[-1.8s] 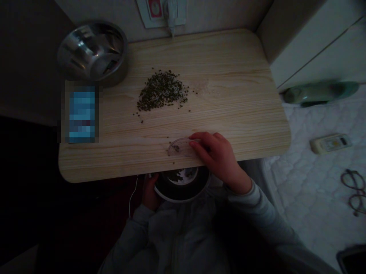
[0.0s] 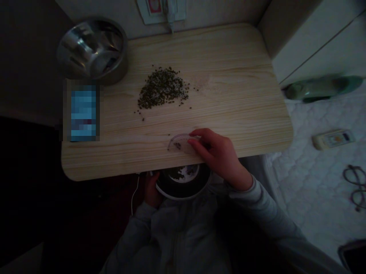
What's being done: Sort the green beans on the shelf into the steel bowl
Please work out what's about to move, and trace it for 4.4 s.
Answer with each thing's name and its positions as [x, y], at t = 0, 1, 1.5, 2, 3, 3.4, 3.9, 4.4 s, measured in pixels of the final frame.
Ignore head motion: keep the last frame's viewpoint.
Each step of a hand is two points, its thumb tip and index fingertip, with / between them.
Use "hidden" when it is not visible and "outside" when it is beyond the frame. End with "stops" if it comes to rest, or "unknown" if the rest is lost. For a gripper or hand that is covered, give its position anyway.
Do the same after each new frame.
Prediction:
clear plastic protractor: [184, 143] [178, 146] [177, 151] [178, 161] [190, 143] [186, 150] [185, 156] [195, 150]
small cluster of green mung beans: [176, 145] [176, 146] [178, 146] [177, 145] [175, 152] stops
right hand: [191, 143]/[189, 137] [187, 145]/[184, 140] [184, 149]/[183, 144] [185, 158]/[182, 152] [200, 142]/[197, 137] [195, 148]/[192, 142] [192, 154]/[190, 149] [205, 149]/[203, 144]

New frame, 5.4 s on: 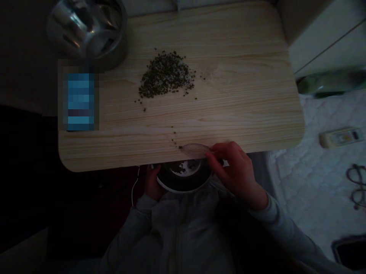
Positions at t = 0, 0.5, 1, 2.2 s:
clear plastic protractor: [196, 151] [200, 148] [197, 145] [214, 104]
right hand: [208, 156]/[209, 153] [211, 153]/[213, 150] [208, 148]/[210, 143] [226, 102]/[227, 102]

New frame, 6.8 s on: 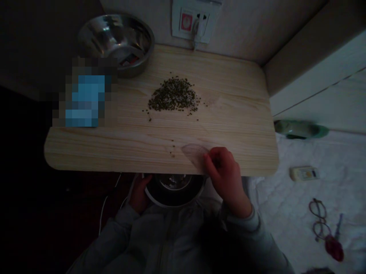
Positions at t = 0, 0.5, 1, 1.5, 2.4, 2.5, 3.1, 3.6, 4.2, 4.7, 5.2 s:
clear plastic protractor: [196, 155] [210, 132] [215, 113] [217, 105] [186, 149] [186, 149] [185, 151] [180, 168] [195, 148] [186, 154] [189, 148]
right hand: [205, 156]/[208, 159] [221, 131]/[221, 132] [223, 109]/[223, 109] [223, 107]/[224, 109] [196, 146]/[194, 146] [196, 146]/[194, 146] [194, 148]/[192, 148] [190, 163]/[188, 163] [205, 152]/[207, 154] [196, 158]/[197, 158] [200, 150]/[199, 149]

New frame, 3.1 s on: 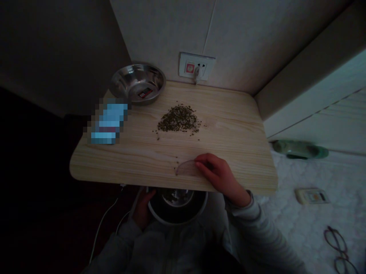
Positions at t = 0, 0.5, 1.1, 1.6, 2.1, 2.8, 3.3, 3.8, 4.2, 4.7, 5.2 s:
clear plastic protractor: [188, 167] [184, 183] [197, 165] [189, 170] [191, 165] [188, 165] [188, 168] [186, 170] [185, 172] [182, 178] [181, 178]
small cluster of green mung beans: [176, 169] [176, 163] [176, 163] [176, 163] [176, 163] [176, 165] [175, 165] [175, 167] [174, 169] [172, 180] hidden
right hand: [197, 165]/[195, 165] [192, 179]/[190, 179] [206, 169]/[208, 171] [198, 174]/[199, 174] [202, 167]/[201, 166] [199, 166]/[198, 164] [199, 169]/[198, 168] [197, 171]/[195, 169] [196, 173]/[194, 172] [192, 177]/[190, 176] [192, 178]/[191, 178]

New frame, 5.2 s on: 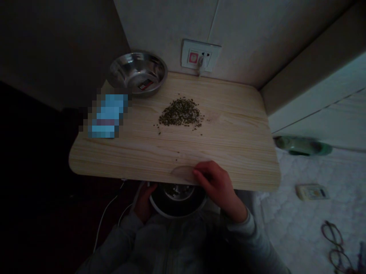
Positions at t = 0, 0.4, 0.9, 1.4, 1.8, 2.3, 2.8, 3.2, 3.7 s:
clear plastic protractor: [183, 173] [193, 163] [189, 158] [189, 157] [188, 159] [185, 163] [179, 165] [175, 176] [183, 165]
right hand: [194, 173]/[193, 173] [201, 166]/[204, 167] [200, 160]/[200, 159] [200, 159]/[199, 158] [199, 159]/[197, 157] [196, 162]/[194, 161] [190, 164]/[188, 163] [182, 172]/[181, 171] [190, 172]/[194, 171]

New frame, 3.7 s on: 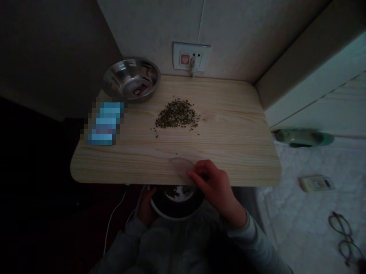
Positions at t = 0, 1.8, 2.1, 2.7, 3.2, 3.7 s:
clear plastic protractor: [182, 167] [212, 140] [217, 126] [208, 130] [207, 137] [194, 148]
right hand: [189, 173]/[193, 171] [220, 142]/[223, 140] [225, 127]/[228, 127] [217, 130]/[218, 130] [215, 136]/[215, 136] [203, 147]/[204, 146]

